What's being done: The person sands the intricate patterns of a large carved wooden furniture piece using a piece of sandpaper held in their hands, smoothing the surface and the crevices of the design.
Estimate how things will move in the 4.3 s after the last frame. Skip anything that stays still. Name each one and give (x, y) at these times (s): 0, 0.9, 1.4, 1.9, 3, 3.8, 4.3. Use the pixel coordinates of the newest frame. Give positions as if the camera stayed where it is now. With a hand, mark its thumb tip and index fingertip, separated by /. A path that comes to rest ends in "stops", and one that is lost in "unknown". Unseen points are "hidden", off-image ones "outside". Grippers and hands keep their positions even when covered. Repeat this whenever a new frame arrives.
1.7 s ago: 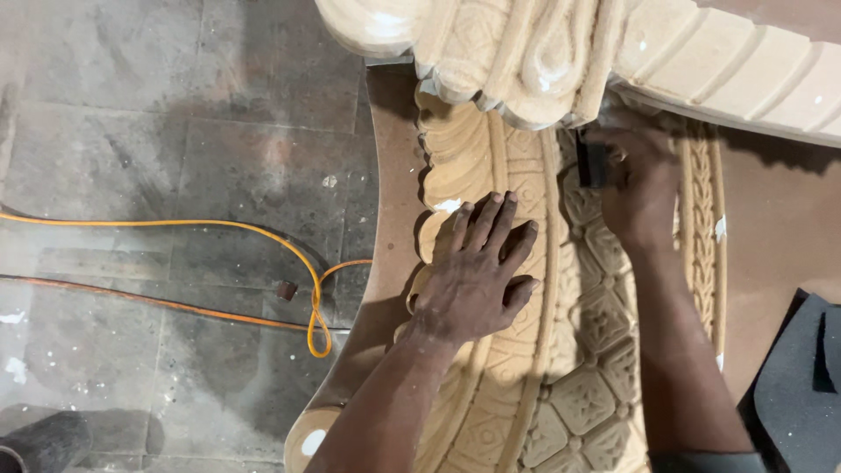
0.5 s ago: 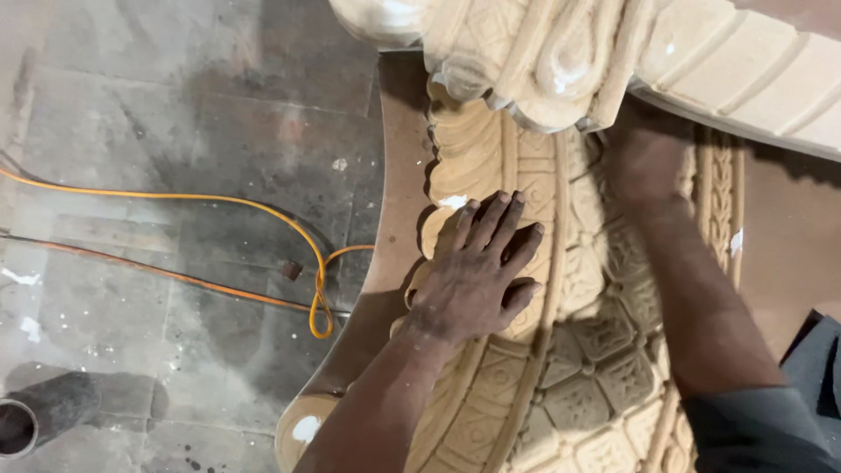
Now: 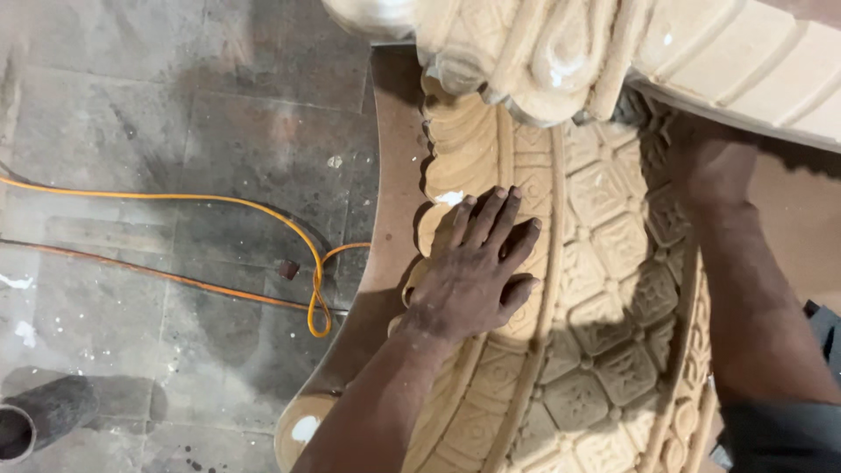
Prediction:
right hand: (668, 110)/(664, 96) (678, 117)/(652, 109) (668, 95)/(661, 97) (639, 131)/(630, 110) (712, 154)/(709, 154) (660, 190)/(652, 157) (623, 190)/(656, 168)

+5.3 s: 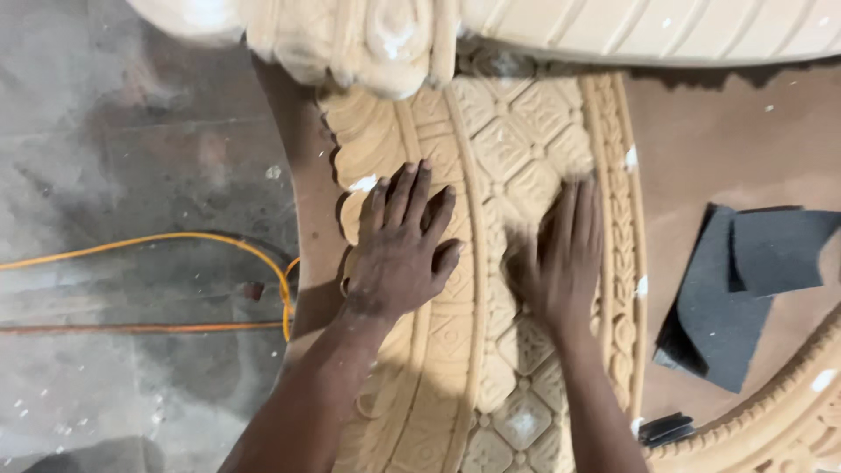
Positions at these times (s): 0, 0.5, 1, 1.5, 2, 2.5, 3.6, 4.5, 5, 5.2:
small folded piece of dark sandpaper: hidden hidden hidden hidden hidden (540, 371) (495, 308) (507, 364) (539, 328) (526, 298)
left hand: (460, 245)/(451, 188) (467, 249)/(458, 191) (465, 248)/(454, 190) (461, 255)/(450, 196) (463, 242)/(449, 188) (455, 245)/(445, 191) (452, 246)/(442, 193) (449, 251)/(437, 198) stops
right hand: (528, 232)/(573, 187) (536, 233)/(590, 186) (535, 201)/(582, 159) (527, 275)/(579, 239) (507, 383)/(563, 337) (502, 427)/(537, 355) (454, 379)/(495, 314) (467, 420)/(502, 349) (495, 381)/(531, 313) (478, 277)/(514, 212)

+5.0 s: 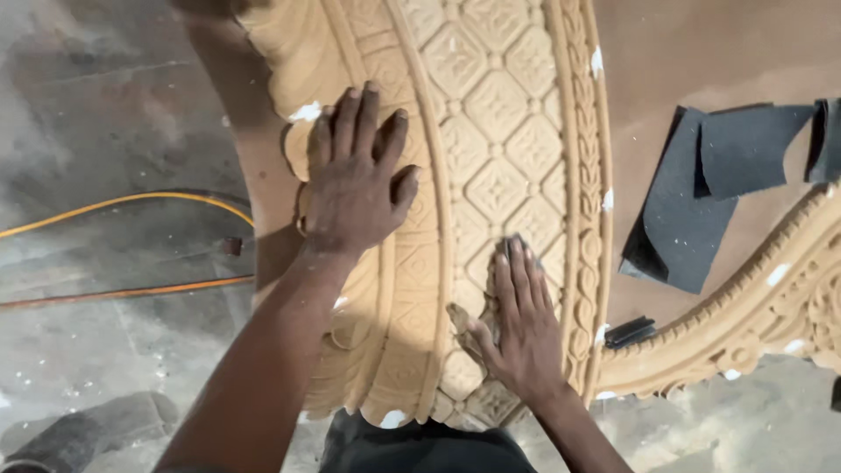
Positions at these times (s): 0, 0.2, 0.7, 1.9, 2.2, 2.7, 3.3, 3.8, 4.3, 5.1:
small folded piece of dark sandpaper: (513, 246) (499, 216) (463, 136) hidden hidden hidden hidden hidden hidden hidden
right hand: (467, 300)/(504, 233) (448, 196)/(486, 123) (427, 200)/(463, 122) (464, 91)/(495, 22) (466, 46)/outside (415, 56)/outside (413, 38)/outside (436, 30)/outside (422, 18)/outside (392, 62)/outside

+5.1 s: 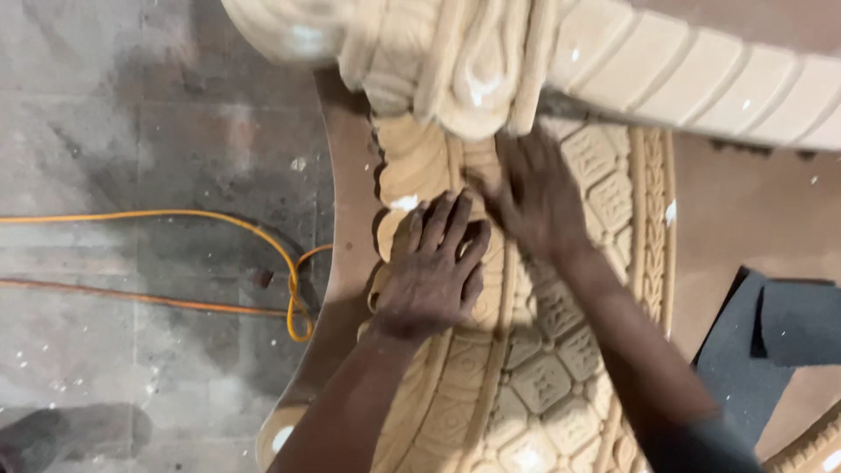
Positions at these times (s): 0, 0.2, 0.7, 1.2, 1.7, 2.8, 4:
small folded piece of dark sandpaper: hidden hidden hidden hidden hidden outside (485, 339)
left hand: (482, 269)/(483, 223) (483, 270)/(484, 226) (481, 268)/(486, 217) (478, 272)/(483, 222) (472, 265)/(475, 219) outside (453, 320)/(471, 303)
right hand: (481, 188)/(507, 129) (498, 257)/(518, 190) (544, 280)/(587, 227) (553, 206)/(601, 166) (524, 432)/(575, 388) outside (468, 397)/(485, 365)

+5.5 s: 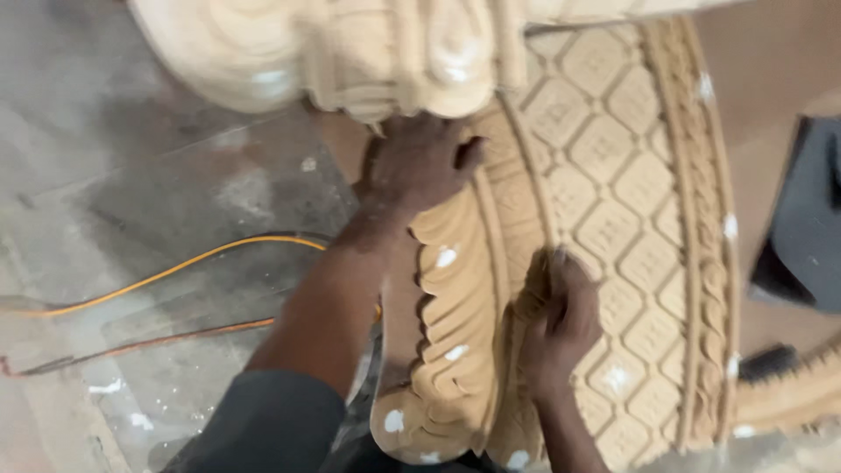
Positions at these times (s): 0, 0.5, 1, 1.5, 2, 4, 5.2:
small folded piece of dark sandpaper: (557, 258) (516, 152) hidden hidden hidden (552, 419) (551, 381)
left hand: (475, 153)/(462, 115) (452, 126)/(438, 103) (453, 125)/(437, 85) (449, 122)/(436, 86) (449, 130)/(435, 111) unknown
right hand: (547, 280)/(546, 252) (510, 177)/(517, 134) (476, 106)/(475, 80) (471, 87)/(463, 64) (474, 128)/(466, 104) (527, 466)/(543, 431) (596, 192)/(592, 151)

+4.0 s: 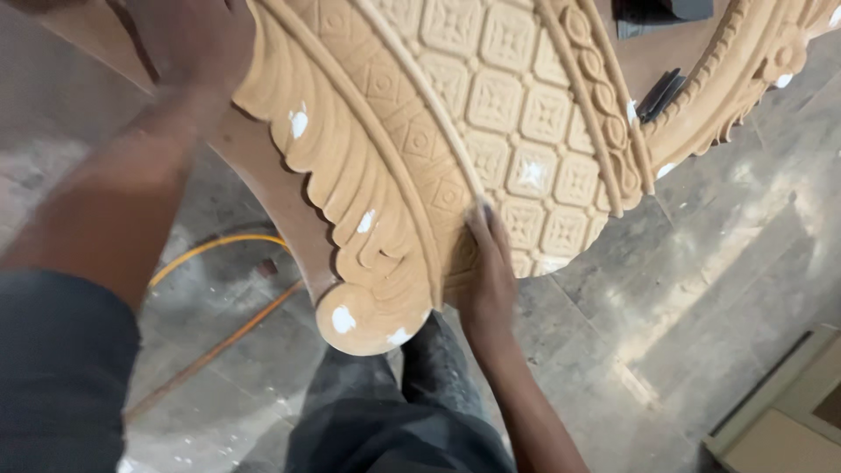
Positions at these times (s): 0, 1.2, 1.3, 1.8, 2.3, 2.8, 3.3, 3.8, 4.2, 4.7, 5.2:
small folded piece of dark sandpaper: (482, 213) (468, 184) (480, 208) (478, 217) (476, 226) (473, 236) (469, 235) (480, 218) (492, 221) (493, 234) (502, 263)
right hand: (484, 265)/(479, 227) outside outside outside outside outside outside outside outside outside outside

